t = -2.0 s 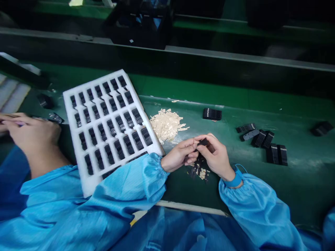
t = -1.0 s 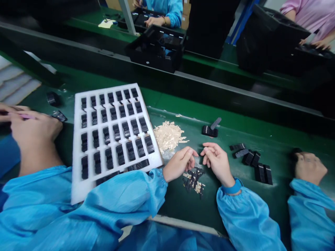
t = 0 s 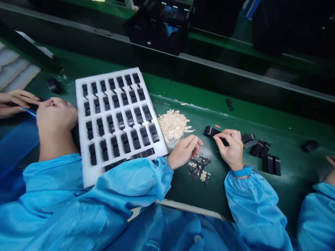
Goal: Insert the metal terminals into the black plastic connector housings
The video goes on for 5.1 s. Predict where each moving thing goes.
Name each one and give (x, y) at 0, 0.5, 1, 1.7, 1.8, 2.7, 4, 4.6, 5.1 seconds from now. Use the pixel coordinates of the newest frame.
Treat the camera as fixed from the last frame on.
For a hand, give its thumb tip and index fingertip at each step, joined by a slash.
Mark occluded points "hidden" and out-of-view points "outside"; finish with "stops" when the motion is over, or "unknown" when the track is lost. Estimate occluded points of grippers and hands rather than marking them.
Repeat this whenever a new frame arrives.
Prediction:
flat black plastic housing: hidden (215, 136) (195, 135) (196, 139) (194, 139) (193, 140) (192, 139) (197, 143) (183, 131)
thin black terminal strip with gold tip: hidden hidden (200, 162) (206, 150) (205, 145) (201, 145) (204, 142) (202, 148) (192, 129)
left hand: (199, 137)/(201, 146) (197, 137)/(200, 139) (195, 137)/(196, 136) (202, 145)/(202, 140) (203, 144)/(202, 139) (200, 141)/(196, 144) (198, 141)/(201, 136) (200, 147)/(201, 146) (191, 129)/(188, 130)
right hand: (216, 137)/(215, 137) (216, 139)/(216, 140) (200, 157)/(201, 158) (208, 150)/(210, 152) (211, 144)/(213, 145) (203, 146)/(203, 148) (207, 144)/(206, 147) (205, 146)/(205, 148) (200, 143)/(200, 147)

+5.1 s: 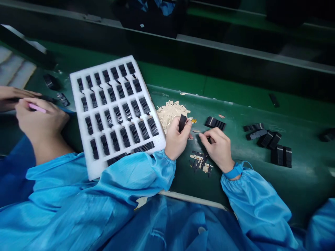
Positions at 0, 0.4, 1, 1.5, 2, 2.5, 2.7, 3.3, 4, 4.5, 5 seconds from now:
flat black plastic housing: (182, 123) (189, 125) (203, 139) (205, 133) stops
thin black terminal strip with gold tip: (192, 121) (197, 124) (209, 137) (210, 134) (210, 136) (210, 136) (210, 136) (210, 136) (210, 135) (207, 132) (210, 133)
left hand: (191, 121)/(188, 122) (197, 127)/(195, 130) (205, 141)/(204, 136) (204, 138)/(206, 138) (204, 140)/(208, 139) (204, 141)/(208, 139) (204, 141)/(207, 139) (203, 140)/(208, 139) (203, 141)/(208, 139) (200, 139)/(205, 136) (204, 142)/(205, 139)
right hand: (202, 135)/(202, 139) (208, 131)/(204, 132) (209, 138)/(212, 140) (208, 136)/(211, 138) (209, 138)/(212, 140) (208, 140)/(212, 141) (208, 139)/(211, 140) (208, 139)/(213, 141) (208, 138)/(213, 140) (211, 134)/(213, 131) (210, 135)/(211, 138)

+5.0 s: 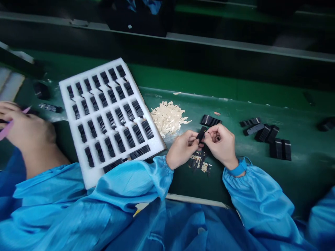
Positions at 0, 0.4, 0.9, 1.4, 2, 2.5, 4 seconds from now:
right hand: (207, 134)/(208, 136) (206, 134)/(209, 135) (206, 133)/(209, 134) (209, 132)/(210, 134) (209, 135)/(209, 134) (214, 129)/(214, 130) (212, 131)/(202, 133)

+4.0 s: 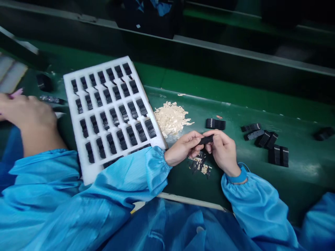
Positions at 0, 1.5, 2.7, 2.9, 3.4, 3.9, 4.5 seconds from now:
flat black plastic housing: (206, 140) (222, 101) stops
flat black plastic housing: hidden (217, 124) (200, 139) (198, 127) (193, 124) (192, 128) (194, 132)
thin black terminal strip with gold tip: hidden hidden hidden hidden (198, 156) (199, 148) (204, 135)
left hand: (204, 138)/(202, 141) (197, 133)/(202, 137) (205, 142)/(207, 135) (196, 131)/(199, 133) (192, 126)/(193, 129) (194, 129)/(195, 131) (202, 137)/(200, 136)
right hand: (214, 134)/(204, 135) (219, 128)/(216, 128) (207, 141)/(204, 138) (210, 136)/(212, 130) (199, 157)/(201, 156) (205, 149)/(202, 149) (210, 138)/(206, 136)

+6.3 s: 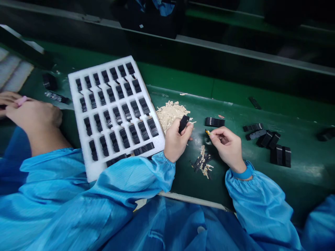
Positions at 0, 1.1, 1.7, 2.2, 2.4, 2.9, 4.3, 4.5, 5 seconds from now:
flat black plastic housing: (183, 124) (197, 134) (196, 134) (182, 124) (195, 133) (189, 134) (204, 135) stops
thin black terminal strip with gold tip: (208, 132) (204, 138) (204, 138) (192, 121) (203, 135) (199, 129) (209, 134) stops
left hand: (192, 125)/(189, 125) (202, 138)/(199, 139) (202, 139)/(200, 139) (193, 123)/(189, 123) (205, 137)/(201, 138) (198, 135)/(196, 132) (204, 140)/(205, 141) stops
right hand: (211, 134)/(211, 137) (207, 137)/(205, 139) (207, 137)/(206, 140) (199, 139)/(195, 139) (211, 132)/(205, 130) (215, 128)/(210, 142) (208, 137)/(210, 138) stops

